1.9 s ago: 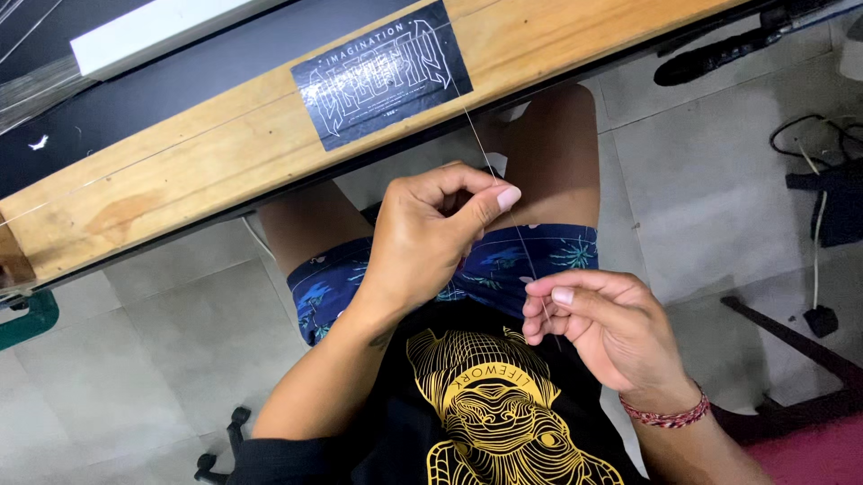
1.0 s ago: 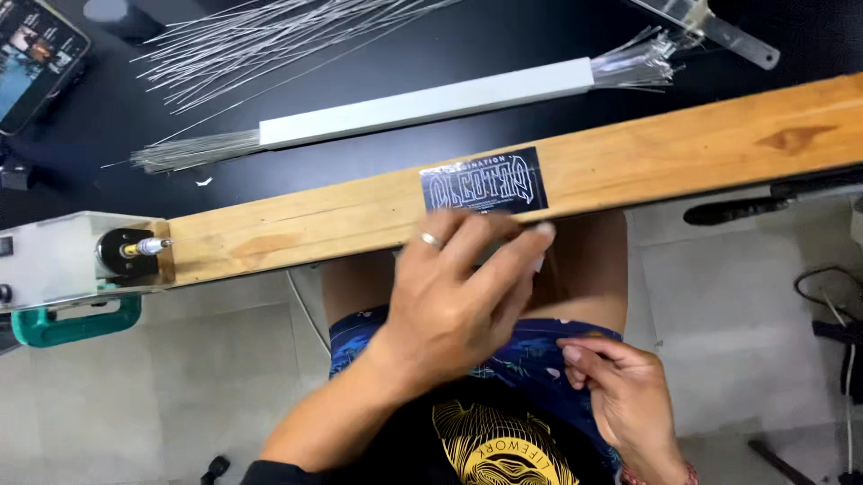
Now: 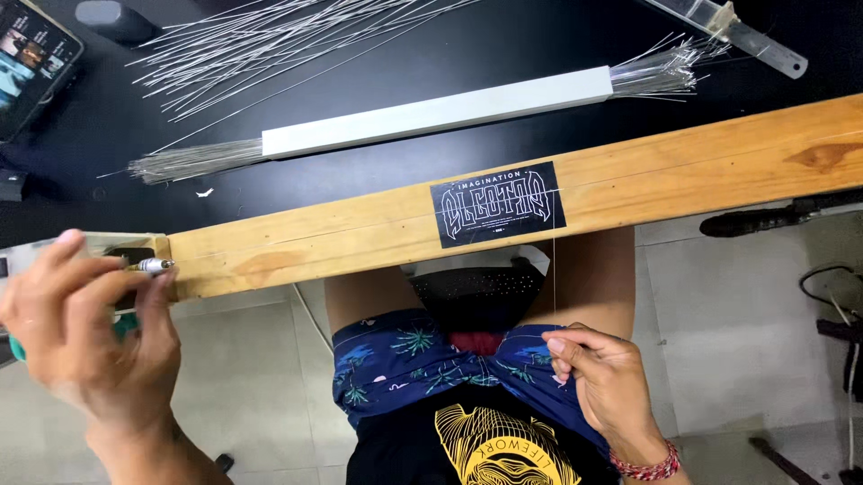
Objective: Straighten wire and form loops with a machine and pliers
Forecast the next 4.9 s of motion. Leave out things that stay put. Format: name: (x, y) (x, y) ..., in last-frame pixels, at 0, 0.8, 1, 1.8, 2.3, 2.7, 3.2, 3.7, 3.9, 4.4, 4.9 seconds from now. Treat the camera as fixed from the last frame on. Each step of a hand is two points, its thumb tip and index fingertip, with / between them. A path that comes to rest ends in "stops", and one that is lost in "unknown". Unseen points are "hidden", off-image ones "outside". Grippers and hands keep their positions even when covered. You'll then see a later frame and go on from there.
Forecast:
thin silver wire piece: (554, 276) (564, 277) (561, 279) (565, 272) (571, 269) (580, 259) (590, 250) (602, 239) (608, 235) (624, 223) (631, 214)
left hand: (155, 258)/(136, 280) (492, 188)/(505, 193) (484, 186)/(507, 193) (498, 186)/(510, 195) (510, 184)/(515, 197) (520, 189)/(518, 193) (529, 186)/(525, 187) (535, 185)/(529, 183) (535, 184)/(528, 184) (535, 183)/(528, 185) (523, 182)/(519, 185)
right hand: (552, 343)/(545, 334) (564, 348)/(559, 341) (563, 350)/(558, 342) (569, 347)/(563, 337) (578, 338)/(572, 327) (585, 327)/(579, 319) (597, 310)/(590, 301) (607, 292)/(599, 285) (612, 287)/(604, 280) (622, 264)/(615, 255) (627, 247)/(620, 240)

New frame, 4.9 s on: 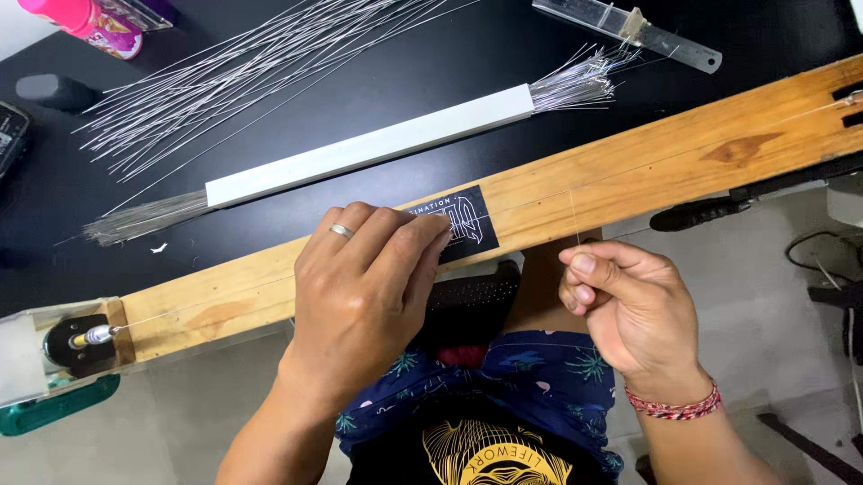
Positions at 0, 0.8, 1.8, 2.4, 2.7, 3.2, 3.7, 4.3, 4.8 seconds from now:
blue-handled wire cutters: (798, 187) (798, 187) (801, 192) (651, 300) (609, 245) (780, 255) (795, 179) (788, 176) (788, 176)
left hand: (443, 223)/(440, 226) (445, 225)/(438, 227) (576, 235)/(544, 162) (594, 263)/(603, 256) (608, 288)/(591, 259) (559, 283)/(575, 273) (476, 343)/(482, 338) (481, 337)/(486, 332) (493, 343)/(496, 335)
right hand: (576, 259)/(568, 253) (577, 256)/(569, 247) (780, 193)/(851, 163) (642, 324)/(575, 275) (598, 262)/(540, 233) (770, 261)/(725, 207) (759, 205)/(805, 173) outside outside

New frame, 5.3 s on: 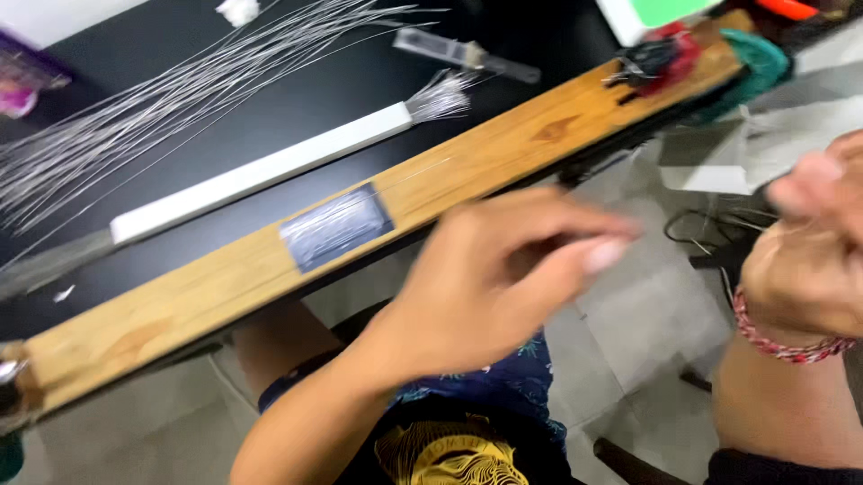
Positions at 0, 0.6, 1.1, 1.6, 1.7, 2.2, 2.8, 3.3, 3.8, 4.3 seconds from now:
blue-handled wire cutters: (616, 160) (616, 160) (616, 160) (616, 160) (616, 160) (616, 160) (616, 160) (670, 205) (763, 188) (776, 191)
thin silver wire piece: hidden (736, 115) (826, 89) outside outside (841, 37) (572, 216) (677, 197) (758, 165) (761, 167)
left hand: (612, 252)/(640, 232) (727, 135)/(749, 147) (835, 81)/outside unknown
right hand: (844, 188)/(801, 181) (722, 199)/(734, 177) (805, 172)/(797, 170) (853, 93)/(851, 80) (848, 97)/(843, 85) (859, 97)/outside (647, 168)/(677, 142) (657, 207)/(651, 186) (782, 224)/(764, 163) (788, 217)/(783, 167)

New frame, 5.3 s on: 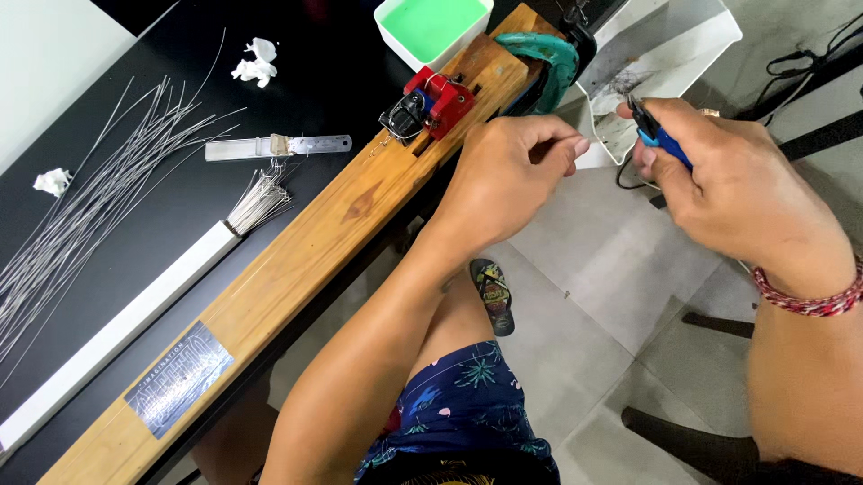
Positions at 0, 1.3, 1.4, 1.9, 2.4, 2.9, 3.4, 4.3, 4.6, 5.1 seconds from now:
blue-handled wire cutters: (653, 132) (503, 154) (477, 175) stops
thin silver wire piece: (596, 136) (377, 268) (357, 279) (303, 313) (216, 315) (237, 307) (247, 302) (317, 340) (354, 346) (370, 355)
left hand: (579, 140)/(571, 174) (381, 302)/(402, 295) (359, 317)/(382, 308) (329, 341)/(341, 326) (153, 347)/(165, 331) (183, 325)/(200, 312) (199, 304)/(205, 324) (290, 379)/(295, 359) (353, 360)/(359, 361) (353, 353)/(359, 355)
right hand: (664, 151)/(634, 117) (494, 162)/(521, 144) (487, 174)/(501, 154) (320, 311)/(322, 312) (258, 306)/(265, 323) (270, 300)/(275, 319) (275, 289)/(286, 297) (372, 362)/(361, 352) (406, 373)/(389, 376) (426, 393)/(408, 393)

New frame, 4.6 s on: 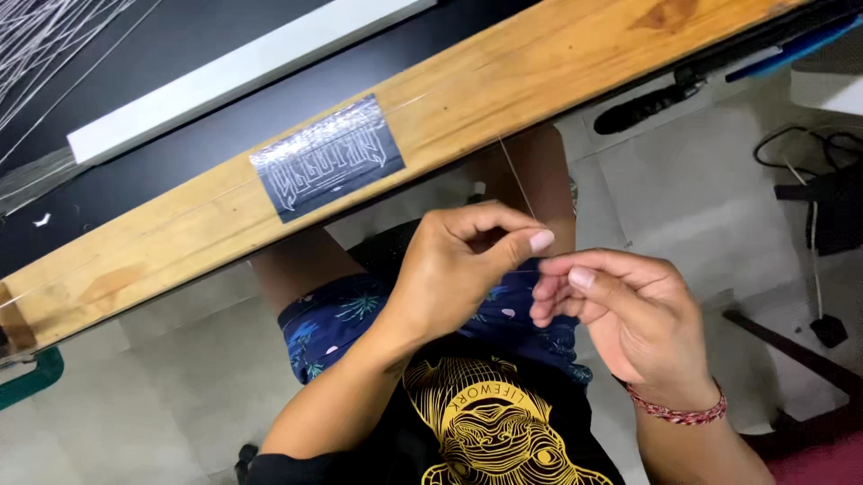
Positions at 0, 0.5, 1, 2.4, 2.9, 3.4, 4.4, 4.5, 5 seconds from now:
thin silver wire piece: (531, 216) (537, 234) (525, 226) (521, 187) (526, 181) (535, 174) (552, 138) (554, 133) (569, 117)
left hand: (546, 233)/(546, 237) (541, 225)/(542, 230) (530, 225)/(533, 227) (400, 99)/(407, 110) (411, 98)/(414, 105) (417, 95)/(415, 103) (420, 93)/(422, 99) stops
right hand: (576, 271)/(545, 265) (576, 300)/(550, 290) (552, 298)/(544, 287) (543, 260)/(541, 253) (549, 258)/(543, 253) (558, 248)/(552, 242) (577, 210)/(567, 202) (578, 204)/(570, 196) (589, 175)/(578, 170)

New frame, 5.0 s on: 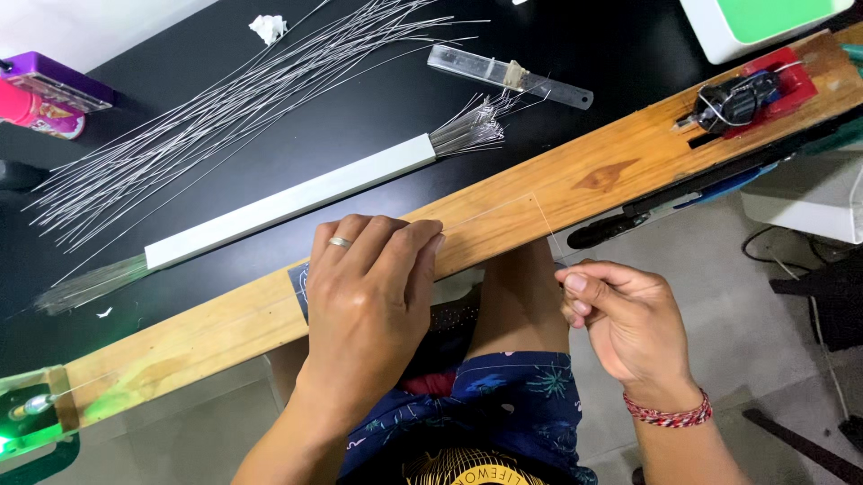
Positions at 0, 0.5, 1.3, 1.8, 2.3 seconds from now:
blue-handled wire cutters: (715, 187) (715, 187) (715, 187) (715, 187) (703, 274)
thin silver wire piece: (550, 232) (561, 224) (557, 220) (571, 220) (568, 221)
left hand: (430, 230)/(432, 235) (433, 229)/(436, 233) (531, 292)/(530, 255) (582, 236)/(600, 242) (578, 244)/(591, 247)
right hand: (570, 280)/(561, 274) (577, 263)/(568, 259) (576, 249)/(567, 246) (717, 204)/(762, 175) (704, 289)/(669, 252)

